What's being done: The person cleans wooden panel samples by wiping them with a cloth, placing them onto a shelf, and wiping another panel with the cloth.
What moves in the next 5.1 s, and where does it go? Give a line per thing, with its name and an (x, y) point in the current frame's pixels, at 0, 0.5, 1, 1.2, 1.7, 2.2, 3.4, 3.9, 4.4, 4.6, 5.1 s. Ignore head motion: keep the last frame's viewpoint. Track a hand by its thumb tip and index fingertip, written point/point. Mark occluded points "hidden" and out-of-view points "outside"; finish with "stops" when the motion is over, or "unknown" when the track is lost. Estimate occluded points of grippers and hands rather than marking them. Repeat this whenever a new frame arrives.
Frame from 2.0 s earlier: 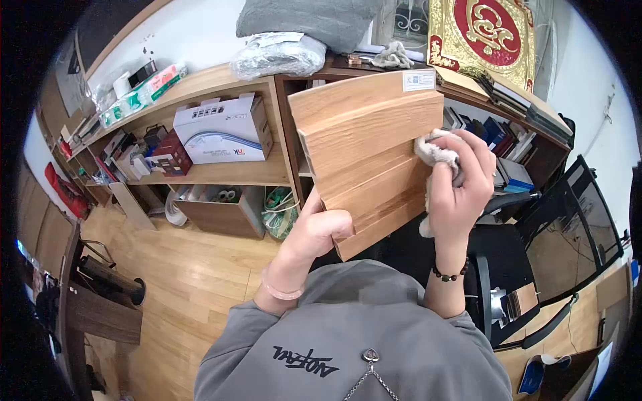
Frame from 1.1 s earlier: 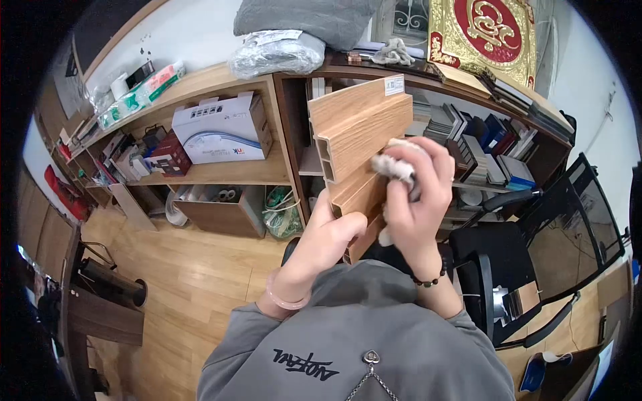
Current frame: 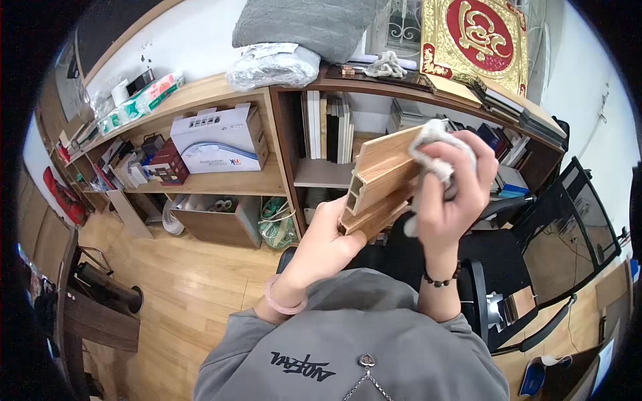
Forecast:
brown ribbed wooden panel: (386, 180) (377, 174) (367, 184) (369, 180) (389, 177) (385, 208) (383, 214) (368, 206) (255, 170) (263, 170) (253, 159)
white wiping cloth: (436, 152) (397, 181) (410, 162) (409, 157) (372, 177) (481, 179) (410, 226) (397, 221) (411, 204) (401, 242) (416, 212)
left hand: (364, 231)/(379, 208) (362, 227)/(373, 202) (354, 237)/(370, 213) (353, 229)/(368, 207) (352, 232)/(367, 208) (368, 214)/(376, 204) (362, 226)/(363, 215) (353, 226)/(356, 211) (227, 185)/(222, 178) (235, 177)/(230, 168) (212, 174)/(212, 168)
right hand: (442, 168)/(443, 147) (403, 194)/(402, 169) (407, 187)/(402, 162) (402, 181)/(402, 155) (388, 191)/(389, 160) (501, 152)/(490, 142) (420, 221)/(419, 187) (406, 211)/(403, 180) (419, 222)/(411, 203) (414, 253)/(401, 247) (412, 217)/(411, 208)

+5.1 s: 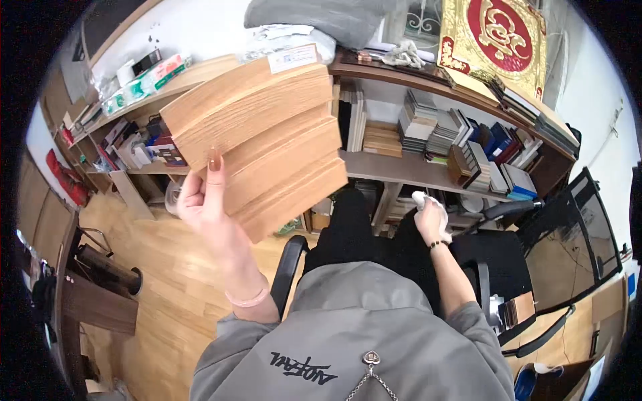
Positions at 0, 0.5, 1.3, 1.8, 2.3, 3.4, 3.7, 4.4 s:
brown ribbed wooden panel: (263, 142) (282, 134) (344, 179) (382, 167) (344, 139) (348, 153) (331, 132) (355, 149)
white wiping cloth: (425, 207) (411, 189) (427, 146) (458, 119) (391, 153) (454, 166) (409, 196) (467, 188)
left hand: (217, 157)/(217, 151) (218, 139)/(226, 134) (321, 188)/(320, 167) (343, 148)/(343, 165) (307, 166)/(315, 158) (292, 169)/(306, 162) (283, 158)/(301, 152) (274, 154)/(295, 142)
right hand: (421, 211)/(421, 202) (420, 176)/(424, 167) (414, 172)/(407, 123) (447, 143)/(480, 114) (383, 197)/(369, 171) (425, 181)/(413, 161) (375, 233)/(351, 224) (498, 162)/(486, 148)

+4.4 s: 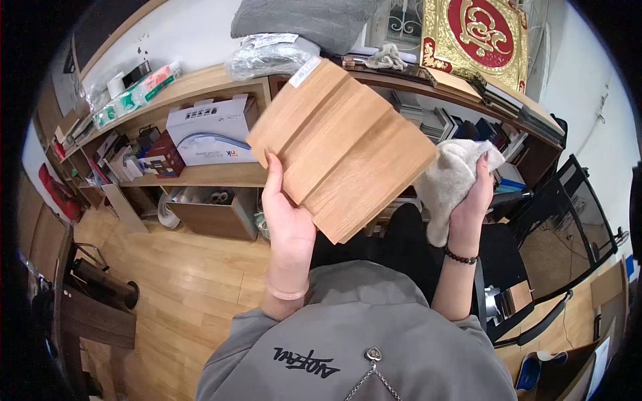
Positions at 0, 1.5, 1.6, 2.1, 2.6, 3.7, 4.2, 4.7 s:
brown ribbed wooden panel: (341, 148) (334, 133) (345, 137) (345, 131) (355, 141) (377, 154) (373, 144) (384, 187)
white wiping cloth: (451, 180) (406, 166) (431, 131) (456, 114) (440, 132) (396, 178) (388, 171) (425, 187)
left hand: (266, 156)/(285, 145) (342, 185)/(345, 156) (348, 185)/(348, 156) (351, 191)/(345, 151) (364, 184)/(363, 163) (365, 142)/(366, 148) (361, 146)/(362, 146) (363, 164)/(366, 169)
right hand: (480, 153)/(468, 141) (402, 157)/(438, 129) (418, 131)/(457, 110) (435, 124)/(472, 102) (439, 124)/(456, 119) (401, 168)/(396, 167) (397, 159)/(392, 158) (426, 179)/(420, 176)

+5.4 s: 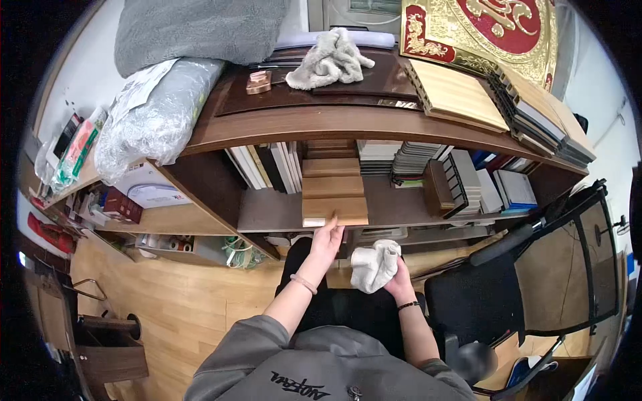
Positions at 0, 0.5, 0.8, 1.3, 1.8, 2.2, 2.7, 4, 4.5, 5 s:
brown ribbed wooden panel: (334, 191) (333, 168) (332, 164) stops
white wiping cloth: (374, 266) (376, 261) (377, 262) (378, 259) (405, 256) (391, 273) (392, 269) hidden (394, 276) (390, 275)
pale yellow grooved wooden panel: (456, 95) (456, 95) (456, 95) (456, 95) (456, 95) (456, 95) (456, 95) (456, 95) (462, 96) (457, 122)
left hand: (333, 216)/(332, 212) (337, 187)/(333, 184) (336, 179)/(332, 176) (330, 176)/(334, 175) outside/(320, 364) outside unknown
right hand: (394, 252)/(380, 247) (395, 249)/(381, 243) (397, 250)/(383, 244) (396, 245)/(381, 240) (396, 250)/(386, 246) (392, 270)/(387, 262) (395, 265)/(389, 258) (398, 259)/(395, 256) (409, 260)/(405, 262) (416, 262)/(403, 253)

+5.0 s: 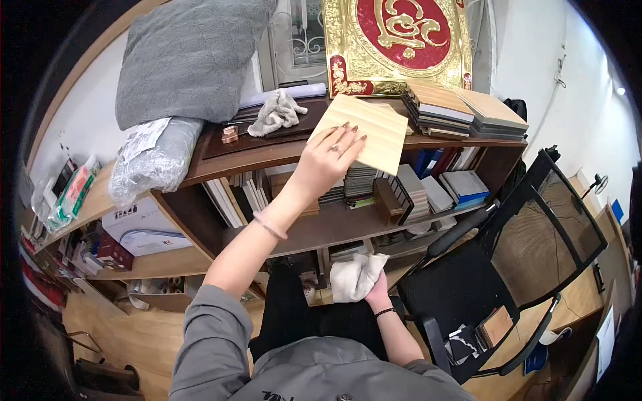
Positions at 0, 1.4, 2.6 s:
white wiping cloth: (356, 277) (392, 359) (323, 341)
pale yellow grooved wooden panel: (361, 134) hidden (254, 342)
right hand: (375, 260)/(362, 255) (418, 364)/(447, 343) (313, 353)/(312, 348)

